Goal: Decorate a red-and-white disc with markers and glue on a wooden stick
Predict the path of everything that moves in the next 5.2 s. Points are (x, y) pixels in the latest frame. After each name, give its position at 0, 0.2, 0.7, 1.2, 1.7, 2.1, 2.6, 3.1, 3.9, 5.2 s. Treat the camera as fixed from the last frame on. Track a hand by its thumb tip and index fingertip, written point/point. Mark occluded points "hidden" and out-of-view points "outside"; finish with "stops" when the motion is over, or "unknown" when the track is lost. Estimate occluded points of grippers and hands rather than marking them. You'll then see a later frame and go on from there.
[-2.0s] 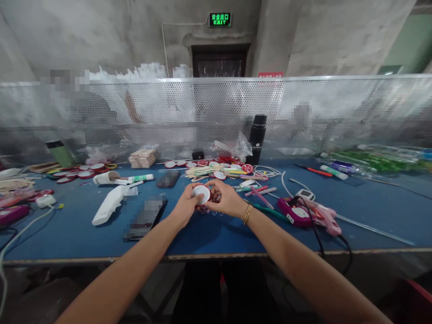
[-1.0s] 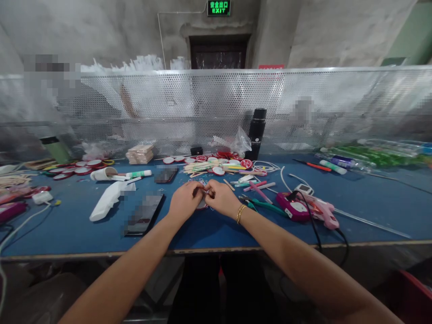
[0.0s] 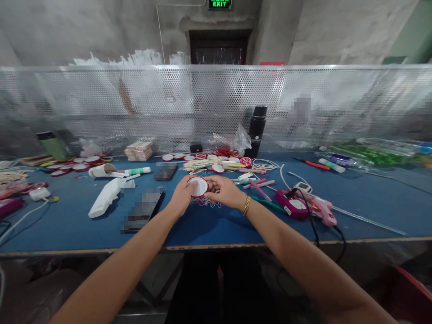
red-and-white disc: (198, 187) (198, 188) (196, 185) (197, 186) (199, 190) (200, 189) (201, 190) (199, 189) (205, 193) (203, 188)
left hand: (199, 182)/(199, 181) (199, 183)/(200, 181) (197, 180)/(197, 175) (195, 182)/(197, 178) (198, 185)/(198, 182) (197, 185)/(199, 184) (198, 187)/(200, 184) (198, 185)/(200, 184) (204, 188)/(203, 190) (205, 188)/(201, 179)
right hand: (204, 197)/(200, 182) (204, 198)/(201, 184) (212, 192)/(209, 186) (215, 189)/(212, 189) (215, 186)/(212, 185) (217, 187)/(211, 187) (213, 197)/(209, 197) (211, 188)/(211, 188) (208, 186)/(209, 187) (202, 205)/(202, 175)

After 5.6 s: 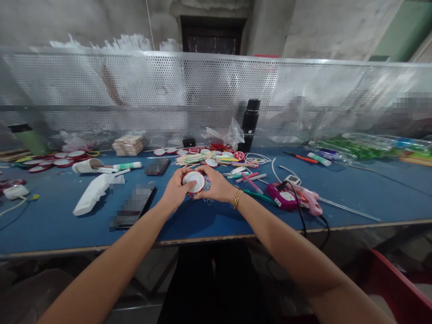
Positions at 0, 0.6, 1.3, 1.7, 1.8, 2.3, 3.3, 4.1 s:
left hand: (195, 182)/(192, 172) (195, 180)/(193, 167) (195, 179)/(192, 168) (194, 179)/(191, 168) (193, 179)/(191, 169) (192, 175)/(194, 175) (197, 181)/(196, 175) (196, 187)/(196, 188)
right hand: (194, 199)/(194, 171) (193, 193)/(195, 177) (194, 189)/(197, 179) (196, 178)/(199, 179) (198, 173)/(199, 177) (194, 181)/(197, 182) (204, 173)/(204, 175) (205, 173)/(206, 175)

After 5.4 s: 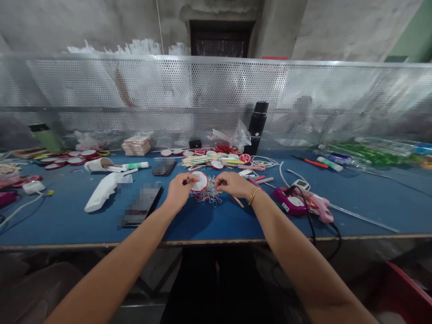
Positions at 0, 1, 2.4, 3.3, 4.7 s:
left hand: (194, 182)/(196, 181) (194, 182)/(199, 179) (203, 184)/(203, 188) (200, 182)/(193, 176) (202, 179)/(193, 173)
right hand: (219, 189)/(216, 189) (222, 193)/(218, 193) (207, 186)/(209, 187) (202, 200)/(204, 166) (196, 202)/(200, 177)

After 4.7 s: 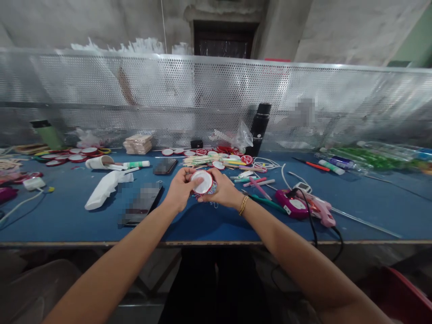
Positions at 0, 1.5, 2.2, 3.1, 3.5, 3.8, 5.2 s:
left hand: (204, 179)/(194, 173) (199, 175)/(199, 175) (199, 178)/(196, 179) (197, 176)/(194, 178) (195, 175)/(192, 176) (193, 174)/(191, 175) (203, 179)/(200, 181)
right hand: (197, 202)/(202, 177) (209, 174)/(209, 178) (221, 195)/(219, 196) (211, 193)/(208, 194) (198, 201)/(198, 201) (203, 190)/(205, 191) (213, 179)/(215, 180)

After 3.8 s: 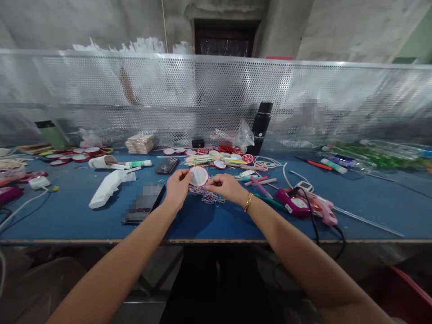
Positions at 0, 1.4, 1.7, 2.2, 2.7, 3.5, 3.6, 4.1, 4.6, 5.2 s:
red-and-white disc: (198, 176) (206, 183) (213, 192) (209, 191) (210, 190) (205, 183) (205, 182) (205, 185) (206, 185) (210, 177)
left hand: (194, 173)/(193, 173) (205, 178)/(202, 179) (213, 184)/(211, 184) (211, 183)/(209, 181) (212, 184)/(210, 181) (203, 178)/(198, 175) (202, 178)/(197, 175) (202, 178)/(201, 182) (194, 175)/(192, 179) (203, 177)/(203, 179)
right hand: (205, 189)/(207, 189) (214, 177)/(217, 178) (212, 181)/(213, 183) (215, 177)/(217, 178) (215, 179)/(217, 179) (211, 186)/(214, 184) (213, 177)/(214, 180) (207, 183)/(214, 188) (210, 182)/(215, 186) (212, 175)/(216, 179)

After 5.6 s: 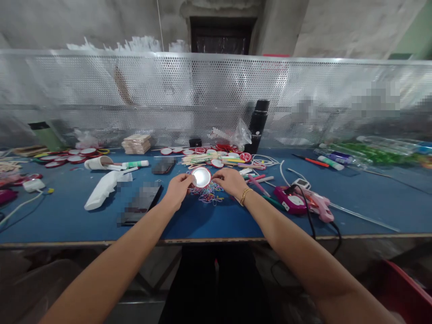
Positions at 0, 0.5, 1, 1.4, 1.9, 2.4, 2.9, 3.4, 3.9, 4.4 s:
left hand: (197, 177)/(194, 181) (195, 178)/(191, 178) (197, 182)/(200, 181) (206, 184)/(204, 185) (195, 181)/(196, 185) (196, 181)/(198, 184) (197, 182)/(190, 176) (200, 181)/(192, 177) (203, 183)/(195, 179) (204, 180)/(194, 179)
right hand: (215, 179)/(213, 180) (213, 179)/(212, 180) (209, 178)/(210, 179) (205, 180)/(205, 180) (201, 186)/(205, 189) (199, 183)/(192, 180) (196, 197)/(203, 172) (196, 196)/(204, 172) (197, 200)/(201, 176) (197, 201)/(200, 175)

